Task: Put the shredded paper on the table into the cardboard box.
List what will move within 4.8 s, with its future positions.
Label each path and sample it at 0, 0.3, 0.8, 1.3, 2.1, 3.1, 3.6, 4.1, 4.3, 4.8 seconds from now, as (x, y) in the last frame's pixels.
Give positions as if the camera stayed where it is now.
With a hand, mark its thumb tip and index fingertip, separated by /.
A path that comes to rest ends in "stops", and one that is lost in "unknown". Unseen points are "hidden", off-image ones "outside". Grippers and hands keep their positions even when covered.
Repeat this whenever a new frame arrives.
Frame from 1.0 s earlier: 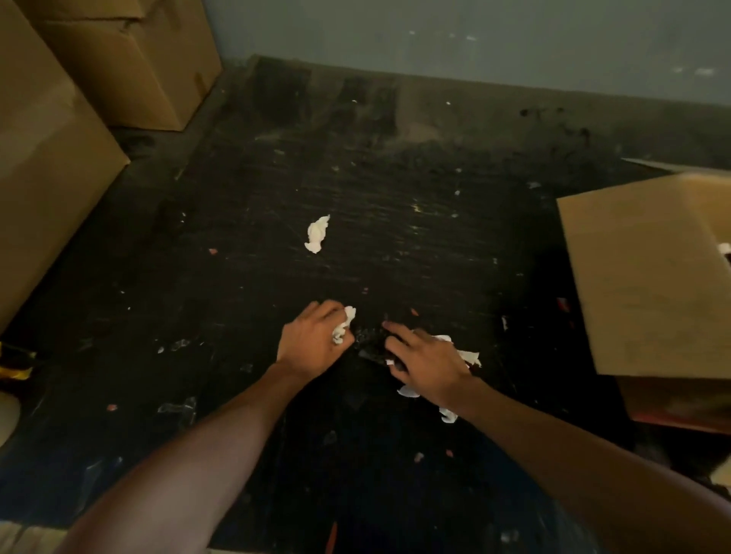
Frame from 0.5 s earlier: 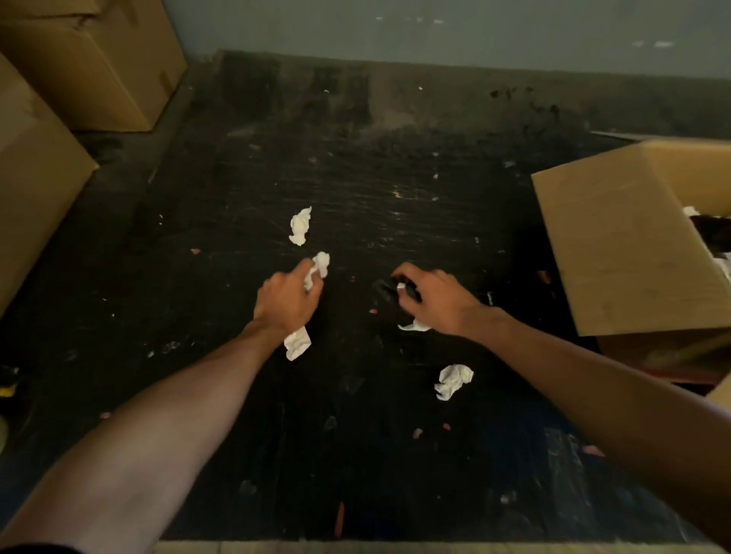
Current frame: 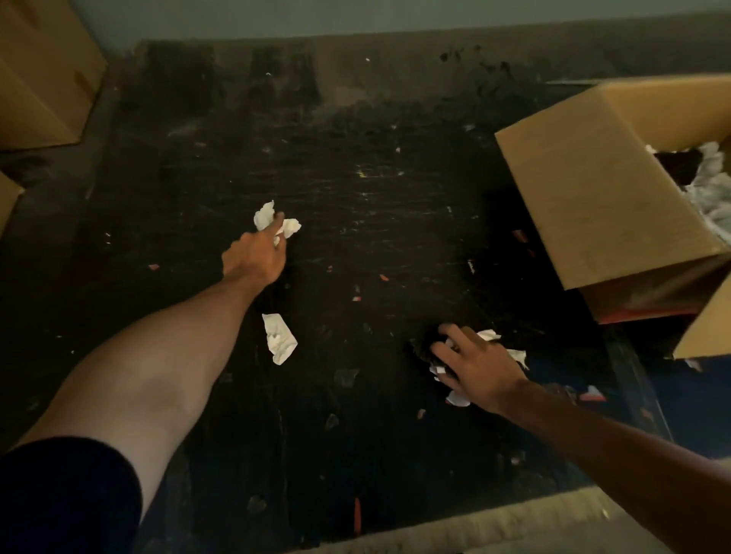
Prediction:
crumpled white paper wad: (287, 228) (271, 217) (250, 238) (173, 316) (486, 267) outside outside (676, 170) hidden hidden
bunch of black and white paper scraps: (474, 352) (472, 350) (404, 341) (316, 341) (607, 298) outside outside (674, 150) (654, 171) (654, 171)
twisted white paper scrap: (265, 216) (253, 225) (266, 257) (181, 348) (551, 337) outside hidden hidden hidden hidden
flat white paper scrap: (279, 338) (279, 338) (279, 338) (187, 377) (467, 338) hidden hidden hidden hidden hidden
crumpled white paper scrap: (457, 392) (441, 375) (389, 365) (296, 387) (658, 363) hidden hidden hidden hidden hidden
left hand: (283, 238)/(279, 212) (276, 239)/(258, 225) (249, 248)/(254, 266) (170, 326)/(185, 350) (477, 278)/(473, 310) outside outside (715, 190)/(650, 170) (698, 231)/(638, 201) outside/(698, 227)
right hand: (444, 383)/(437, 351) (429, 365)/(435, 347) (372, 340)/(371, 318) (280, 354)/(278, 328) (592, 276)/(595, 290) outside outside (707, 142)/(679, 132) (674, 201)/(646, 189) outside

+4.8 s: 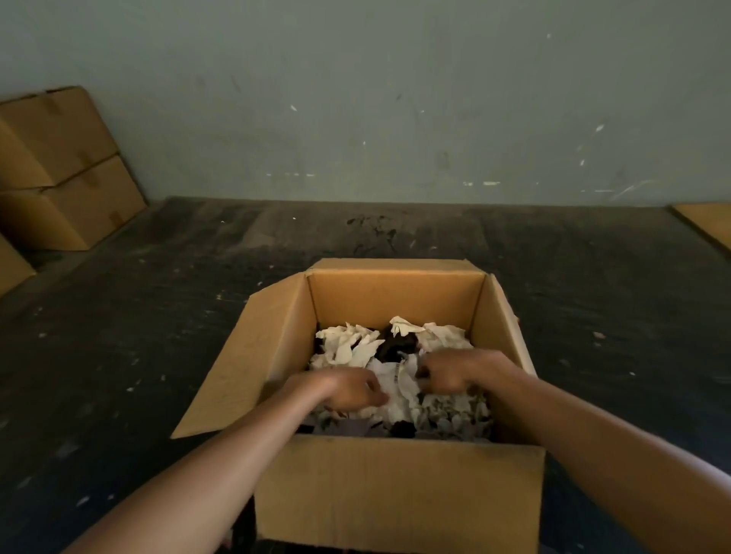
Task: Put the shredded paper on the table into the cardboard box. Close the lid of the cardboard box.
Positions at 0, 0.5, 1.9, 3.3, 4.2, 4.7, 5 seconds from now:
cardboard box with red print: (394, 394) (394, 394) (394, 407) (393, 426) (395, 422) (392, 394) (395, 381)
left hand: (388, 396)/(374, 390) (367, 409)/(352, 418) (305, 365)/(283, 320) (311, 404)/(311, 366) (223, 366)/(290, 386) (294, 355)/(279, 341) (307, 330)/(274, 316)
right hand: (419, 384)/(422, 381) (426, 424)/(423, 419) (637, 384)/(641, 392) (473, 483)/(471, 408) (570, 478)/(540, 457) (516, 386)/(526, 351) (483, 322)/(494, 305)

